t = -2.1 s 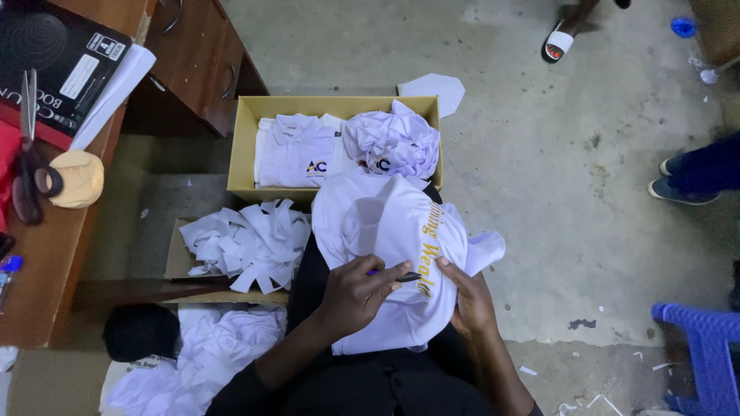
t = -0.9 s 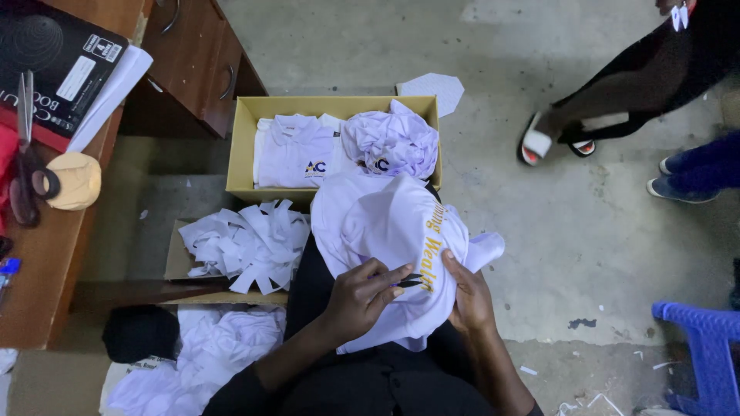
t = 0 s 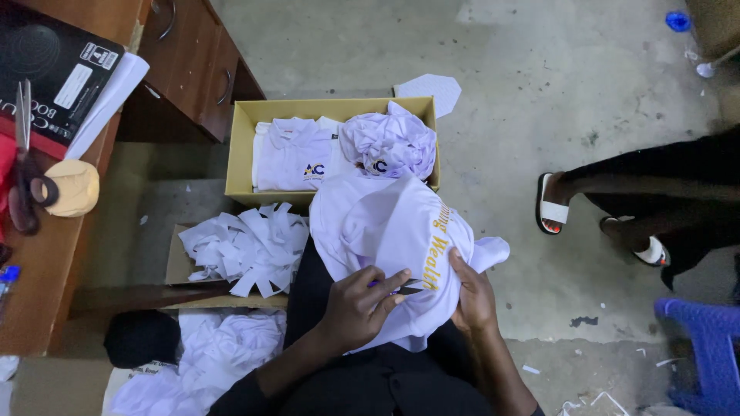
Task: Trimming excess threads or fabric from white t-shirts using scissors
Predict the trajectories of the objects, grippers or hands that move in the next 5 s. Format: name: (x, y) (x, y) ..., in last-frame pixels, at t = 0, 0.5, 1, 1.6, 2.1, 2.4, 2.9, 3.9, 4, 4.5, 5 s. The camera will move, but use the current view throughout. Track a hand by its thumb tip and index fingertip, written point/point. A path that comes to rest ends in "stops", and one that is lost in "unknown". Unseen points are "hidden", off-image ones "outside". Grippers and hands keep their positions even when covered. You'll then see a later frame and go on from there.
purple thread snips: (399, 288) (399, 287) (401, 285) (411, 305) (390, 265) (390, 265) (386, 265) (393, 263) (394, 262) (389, 315) (336, 232)
left hand: (401, 295)/(408, 271) (402, 295)/(412, 272) (396, 289)/(411, 271) (416, 312)/(429, 290) (397, 278)/(403, 251) (392, 275)/(401, 250) (389, 274)/(401, 250) (388, 273)/(397, 247) (388, 272)/(398, 247) (407, 327)/(418, 326) (347, 229)/(333, 199)
right hand: (452, 251)/(436, 237) (450, 251)/(436, 230) (448, 254)/(432, 237) (451, 268)/(411, 268) (425, 267)/(416, 252) (419, 269)/(415, 243) (422, 271)/(416, 243) (421, 284)/(417, 252) (423, 286)/(420, 252) (446, 247)/(426, 246) (438, 251)/(420, 248)

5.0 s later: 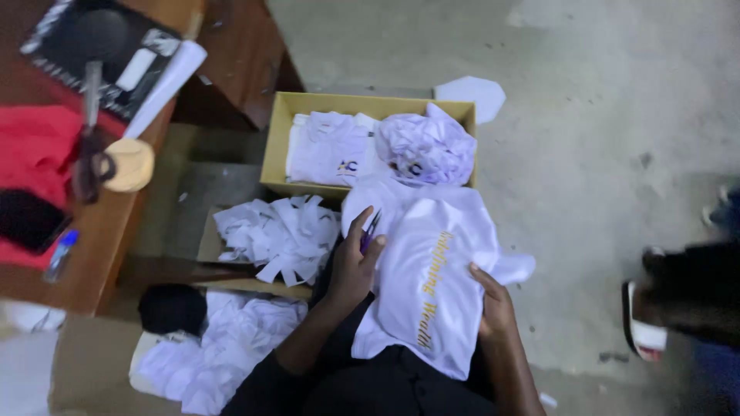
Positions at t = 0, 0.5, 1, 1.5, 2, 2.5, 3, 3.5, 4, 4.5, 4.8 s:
white t-shirt with gold embroidery: (424, 268) (420, 256) (406, 258) (397, 265) (400, 268) (433, 263) (420, 250) (414, 238) (407, 242) stops
purple thread snips: (369, 235) (99, 212) (88, 235) stops
large black-handled scissors: (90, 136) (90, 136) (90, 136) (90, 136) (90, 136) (90, 136) (90, 136) (90, 136) (77, 133) (95, 121) (43, 123)
left hand: (380, 233)/(369, 201) (107, 216)/(76, 207) (428, 286)/(430, 258) (423, 262)/(427, 245) (385, 231)/(387, 224) (393, 257)/(400, 258) (383, 250)/(382, 230) (388, 267)/(379, 259) (117, 175)/(100, 171) (102, 152)/(86, 167) (75, 177)/(64, 162)
right hand: (469, 264)/(450, 258) (460, 259)/(464, 235) (448, 283)/(439, 272) (428, 281)/(419, 274) (436, 274)/(439, 264) (607, 267)/(593, 267) (538, 235)/(555, 231) (375, 299)/(388, 264) (398, 275)/(413, 288) (415, 259)/(430, 279) (442, 246)/(436, 263)

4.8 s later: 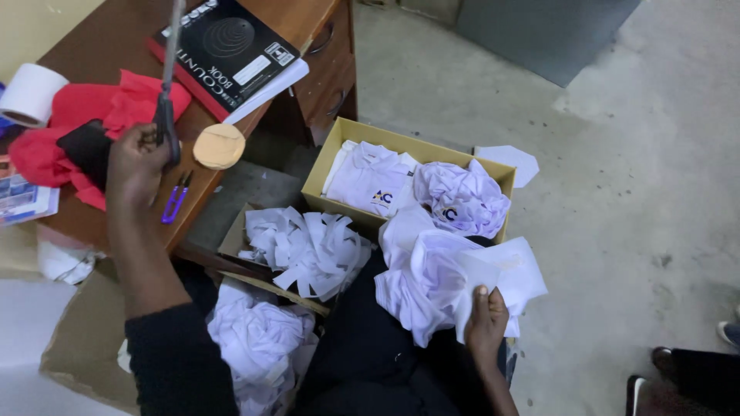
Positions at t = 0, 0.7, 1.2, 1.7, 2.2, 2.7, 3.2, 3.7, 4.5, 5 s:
large black-handled scissors: (165, 98) (422, 337) (440, 322) (442, 316) (404, 303) (400, 324) (403, 332) (416, 335) (444, 323) (451, 318)
left hand: (177, 148)/(172, 134) (396, 370)/(391, 371) (419, 359)/(415, 354) (425, 344)/(419, 339) (364, 304)/(371, 286) (360, 348)/(353, 342) (369, 361)/(358, 352) (391, 366)/(384, 370) (419, 348)/(413, 337) (428, 350)/(421, 341)
right hand: (483, 287)/(475, 301) (516, 257)/(509, 275) (516, 272)/(506, 273) (488, 298)/(484, 304) (512, 295)/(465, 288) (467, 306)/(469, 317) (454, 318)/(466, 327) (423, 352)/(424, 346) (467, 326)/(469, 335) (447, 335)/(444, 338)

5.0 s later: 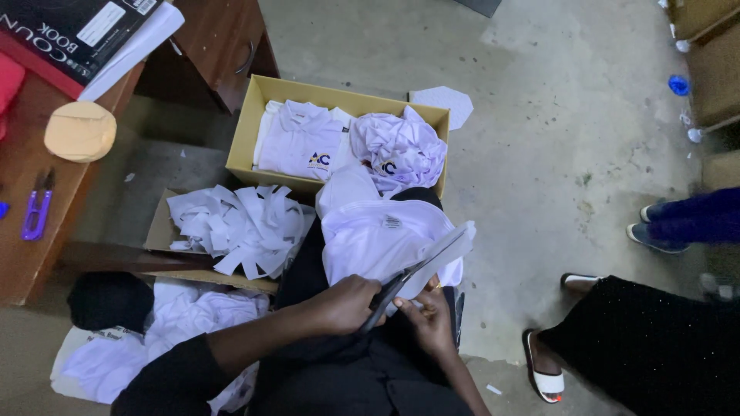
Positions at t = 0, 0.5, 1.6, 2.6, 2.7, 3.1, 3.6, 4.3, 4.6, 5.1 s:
white t-shirt with gold embroidery: (384, 237) (401, 238) (383, 229) (440, 236) (420, 226) (390, 212) (389, 217) stops
large black-handled scissors: (399, 281) (401, 217) (225, 205) (272, 210) (268, 212) (322, 218) (373, 297) (377, 272) (379, 272) (353, 277)
narrow white backing offcut: (393, 307) (395, 297) (225, 257) hidden hidden hidden hidden hidden hidden hidden
left hand: (382, 316)/(374, 307) (399, 258)/(393, 253) (247, 216)/(227, 216) (361, 252)/(348, 229) (346, 241)/(336, 230) (359, 252)/(350, 234) (358, 330)/(347, 326) (360, 308)/(351, 297) (358, 305)/(349, 296) (312, 303)/(315, 296)
right hand: (398, 297)/(396, 300) (393, 297)/(390, 292) (348, 296)/(352, 262) (499, 219)/(478, 215) (480, 201)/(456, 204) (344, 275)/(348, 243) (447, 230)/(449, 212) (425, 254)/(419, 262) (413, 264)/(419, 245) (388, 288)/(387, 282)

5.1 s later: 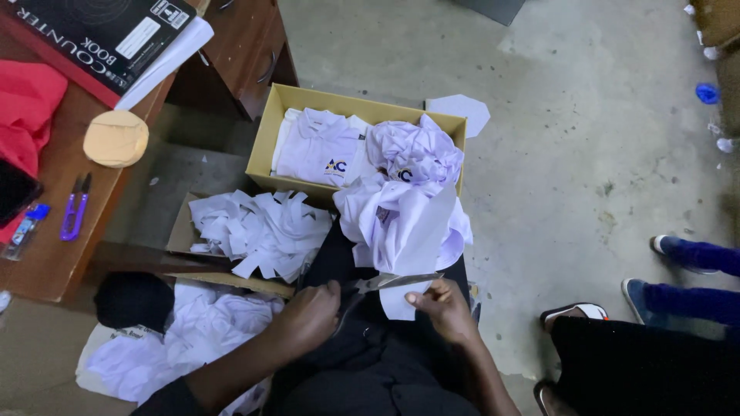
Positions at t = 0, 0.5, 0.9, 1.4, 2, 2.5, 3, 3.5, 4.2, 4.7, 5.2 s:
white t-shirt with gold embroidery: (404, 225) (402, 228) (401, 225) (397, 224) (401, 223) (400, 227) (405, 220) (393, 217) (392, 225) (398, 234) (422, 251)
large black-handled scissors: (370, 284) (355, 303) (351, 301) (370, 281) (384, 275) (386, 284) (380, 251) (257, 198) (232, 203) (387, 185) (391, 218)
wide white backing offcut: hidden hidden hidden (390, 305) (405, 291) (393, 303) (411, 290) (276, 214) (282, 238) hidden hidden
left hand: (329, 309)/(332, 302) (329, 350)/(311, 343) (342, 334)/(332, 344) (354, 332)/(343, 331) (371, 316)/(359, 307) (378, 314)/(366, 298) (393, 306)/(397, 292) (273, 206)/(264, 207) (249, 216)/(243, 216) (385, 204)/(377, 194) (389, 268)/(392, 255)
right hand: (406, 297)/(404, 291) (383, 308)/(385, 307) (374, 318)/(371, 320) (416, 289)/(416, 268) (390, 314)/(390, 306) (410, 287)/(410, 287) (423, 258)/(418, 260) (390, 241)/(403, 219) (372, 271)/(380, 265) (401, 240)/(398, 232) (397, 271)/(409, 267)

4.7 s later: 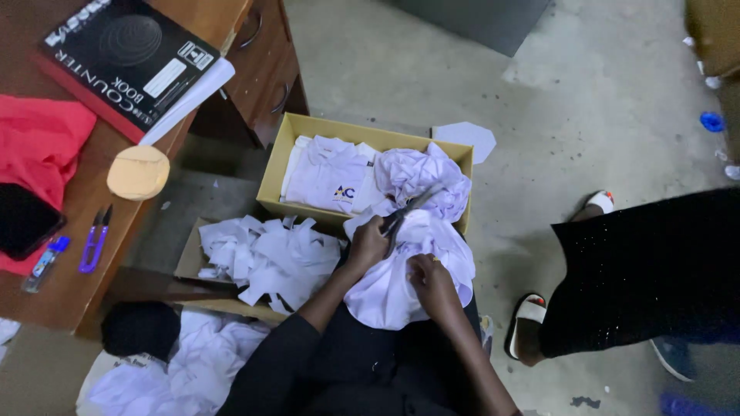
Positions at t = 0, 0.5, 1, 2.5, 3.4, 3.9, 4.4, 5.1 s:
white t-shirt with gold embroidery: (407, 268) (432, 289) (431, 299) (428, 285) (423, 273) (419, 272) (408, 272) (406, 267)
large black-handled scissors: (395, 218) (400, 254) (347, 247) (405, 294) (397, 340) (403, 327) (414, 321) (408, 304)
left hand: (393, 237)/(386, 228) (399, 306)/(402, 292) (371, 248)/(361, 240) (420, 302)/(416, 282) (373, 387)/(366, 398) (393, 368)/(381, 362) (406, 363)/(394, 357) (393, 336)/(386, 331)
right hand: (410, 275)/(407, 267) (407, 309)/(419, 305) (511, 299)/(493, 287) (474, 296)/(460, 293) (472, 263)/(463, 272) (461, 284)/(453, 280) (453, 296)/(447, 300) (448, 305)/(441, 304)

